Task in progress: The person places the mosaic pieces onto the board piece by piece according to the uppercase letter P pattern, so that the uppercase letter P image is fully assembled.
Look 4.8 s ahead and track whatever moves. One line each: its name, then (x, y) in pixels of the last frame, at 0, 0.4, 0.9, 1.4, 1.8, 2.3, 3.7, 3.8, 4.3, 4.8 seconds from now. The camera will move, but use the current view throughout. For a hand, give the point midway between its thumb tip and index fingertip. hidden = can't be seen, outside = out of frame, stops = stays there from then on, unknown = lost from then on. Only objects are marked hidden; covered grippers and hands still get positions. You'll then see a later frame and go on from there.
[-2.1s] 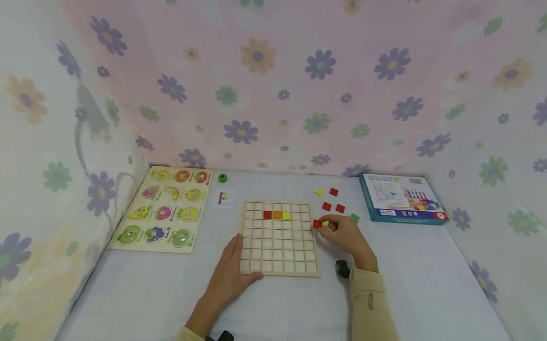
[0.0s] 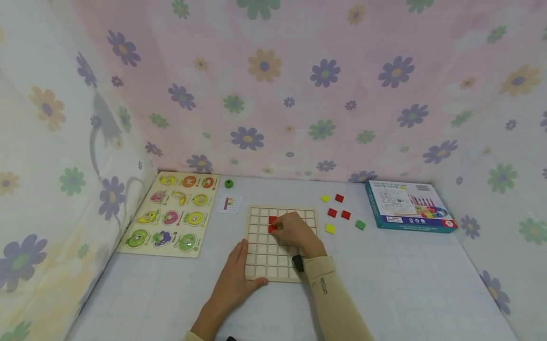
red square mosaic tile: (332, 213) (332, 213) (332, 213) (332, 213) (332, 213) (332, 213) (330, 213) (331, 213) (326, 212) (317, 217)
right hand: (277, 231) (273, 232) (276, 228) (310, 220) (333, 220) (342, 218) (340, 218) (339, 218) (335, 216) (325, 222)

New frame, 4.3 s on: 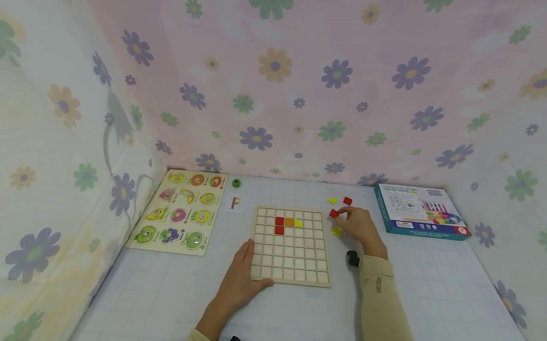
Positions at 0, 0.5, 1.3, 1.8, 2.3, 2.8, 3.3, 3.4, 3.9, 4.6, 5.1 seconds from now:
red square mosaic tile: (334, 214) (324, 220) (301, 225) (287, 230) (279, 236) stops
right hand: (343, 219) (333, 225) (310, 230) (295, 235) (288, 239) (289, 241) (287, 242) (287, 241) (285, 241) (287, 238) (317, 227)

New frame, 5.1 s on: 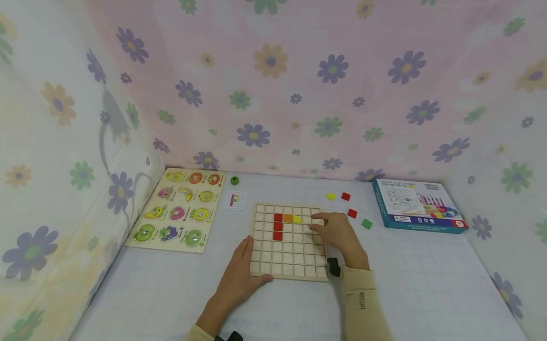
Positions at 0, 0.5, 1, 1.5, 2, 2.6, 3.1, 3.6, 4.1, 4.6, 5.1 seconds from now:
red square mosaic tile: (352, 213) (352, 213) (352, 213) (352, 213) (352, 213) (351, 214) (350, 214) (352, 215) (345, 214) (329, 215) (307, 221)
right hand: (315, 223) (336, 220) (355, 219) (366, 215) (362, 218) (359, 219) (359, 220) (360, 221) (352, 219) (337, 219) (314, 225)

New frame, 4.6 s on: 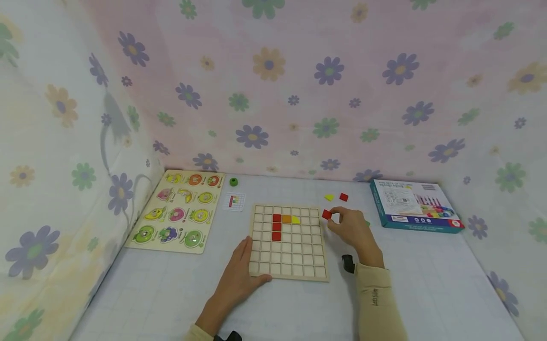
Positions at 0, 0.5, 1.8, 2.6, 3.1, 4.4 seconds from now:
red square mosaic tile: (327, 215) (305, 220) (276, 243) stops
right hand: (334, 219) (312, 225) (285, 248) (284, 250) (281, 249) (299, 231)

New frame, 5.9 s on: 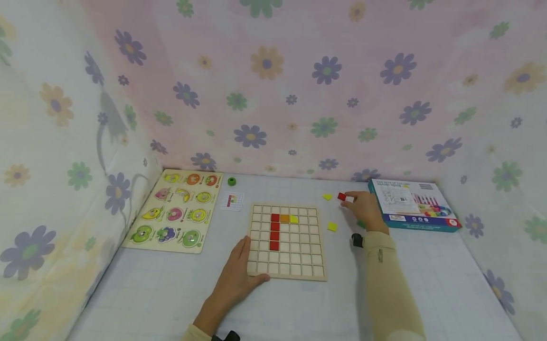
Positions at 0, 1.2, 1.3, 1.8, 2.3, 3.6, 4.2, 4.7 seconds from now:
red square mosaic tile: (341, 197) (341, 198) (341, 198) (340, 198) (339, 206) (303, 223) (279, 244) (273, 253)
right hand: (349, 200) (349, 202) (349, 203) (347, 201) (346, 209) (309, 229) (285, 249) (281, 258)

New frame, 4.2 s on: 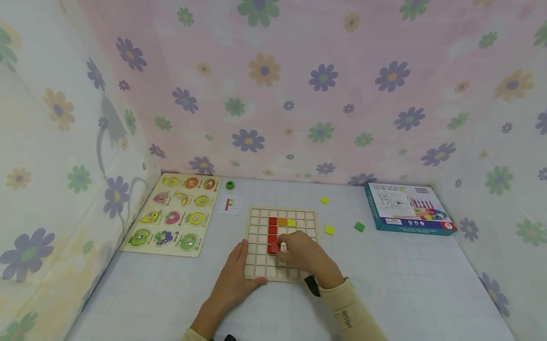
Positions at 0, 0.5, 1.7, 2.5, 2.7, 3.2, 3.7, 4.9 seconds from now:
red square mosaic tile: (276, 247) (271, 256) stops
right hand: (282, 251) (278, 261) (279, 265) (277, 263) (277, 264) (285, 249) (341, 224) (367, 230)

